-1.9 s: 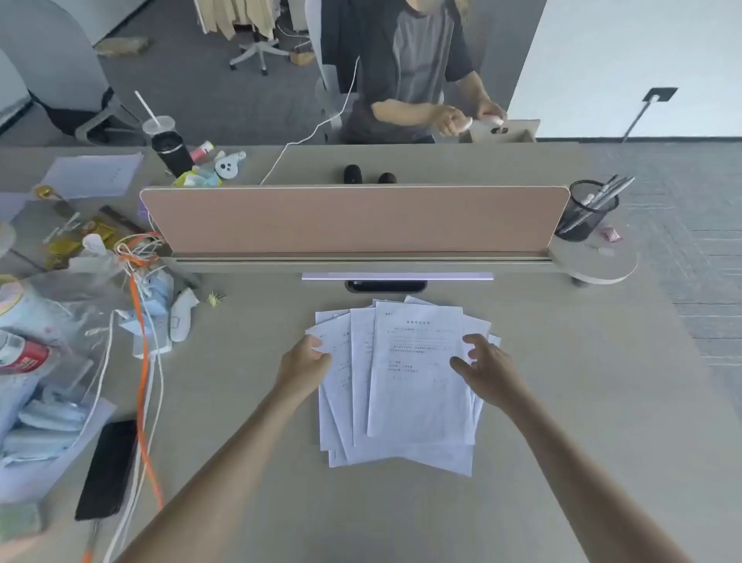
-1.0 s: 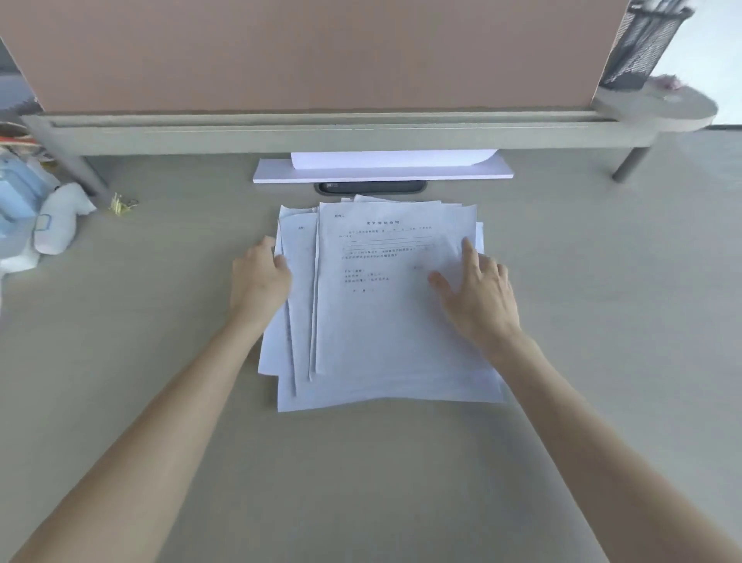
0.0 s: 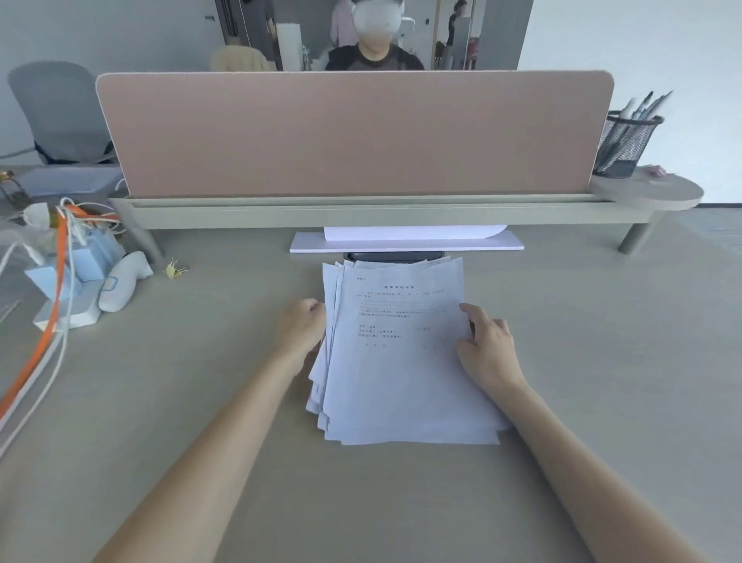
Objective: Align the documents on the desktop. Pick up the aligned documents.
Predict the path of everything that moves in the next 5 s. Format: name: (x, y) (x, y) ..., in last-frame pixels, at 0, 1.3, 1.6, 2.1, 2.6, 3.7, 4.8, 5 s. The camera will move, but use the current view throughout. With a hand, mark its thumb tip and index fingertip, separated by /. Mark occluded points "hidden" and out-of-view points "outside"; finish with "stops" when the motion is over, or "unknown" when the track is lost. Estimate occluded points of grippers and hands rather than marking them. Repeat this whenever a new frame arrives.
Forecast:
stack of white printed documents: (401, 351) (416, 310) (416, 272) (413, 270) (407, 261) (394, 247) outside outside
left hand: (318, 309)/(324, 324) (364, 281)/(355, 255) (375, 243)/(367, 227) (368, 273)/(369, 261) (366, 283)/(368, 273) (366, 293)/(371, 291) outside outside
right hand: (471, 344)/(462, 308) (508, 257)/(509, 238) (503, 217)/(514, 190) (492, 231)/(496, 202) (471, 251)/(474, 229) (452, 278)/(453, 276) outside outside

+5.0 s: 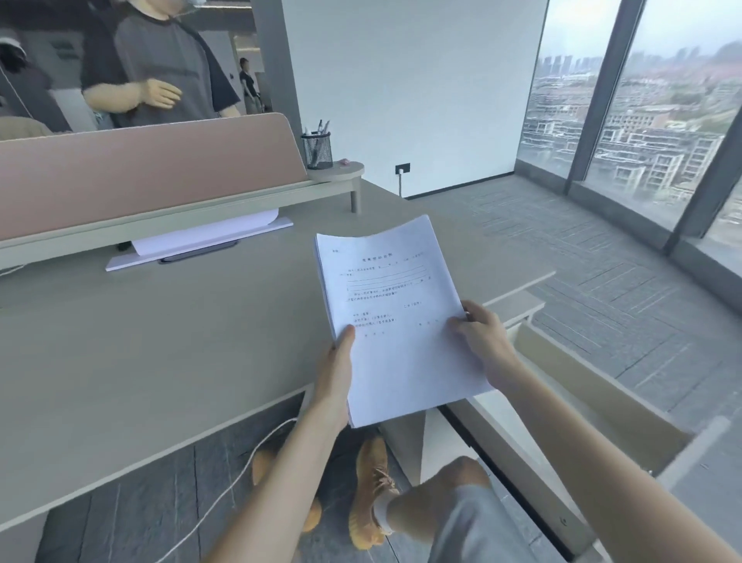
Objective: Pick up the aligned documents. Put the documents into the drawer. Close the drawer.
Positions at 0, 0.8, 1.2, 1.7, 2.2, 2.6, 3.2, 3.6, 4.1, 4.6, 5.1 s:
stack of white printed documents: (397, 319) (555, 392) (559, 420) (557, 433) (546, 431) (550, 427) (494, 369) (494, 369) (494, 369) hidden hidden
grey cabinet drawer: (574, 432) (574, 432) (574, 432) (574, 432) (574, 432) (574, 432) (558, 425) (524, 391) (497, 370) (486, 357) (482, 349)
left hand: (354, 324)/(365, 333) (520, 393)/(525, 378) (538, 415)/(523, 425) (536, 447)/(529, 441) (529, 429)/(516, 423) (520, 368)/(519, 354) (468, 332)/(476, 297) (467, 321)/(481, 287) stops
right hand: (456, 328)/(441, 311) (614, 393)/(604, 388) (604, 402)/(586, 393) (598, 412)/(589, 405) (582, 407)/(587, 387) (658, 445)/(628, 408) (645, 467)/(663, 446) (573, 401)/(603, 388) (515, 375)/(551, 355) (487, 359)/(526, 338) (475, 346)/(514, 327)

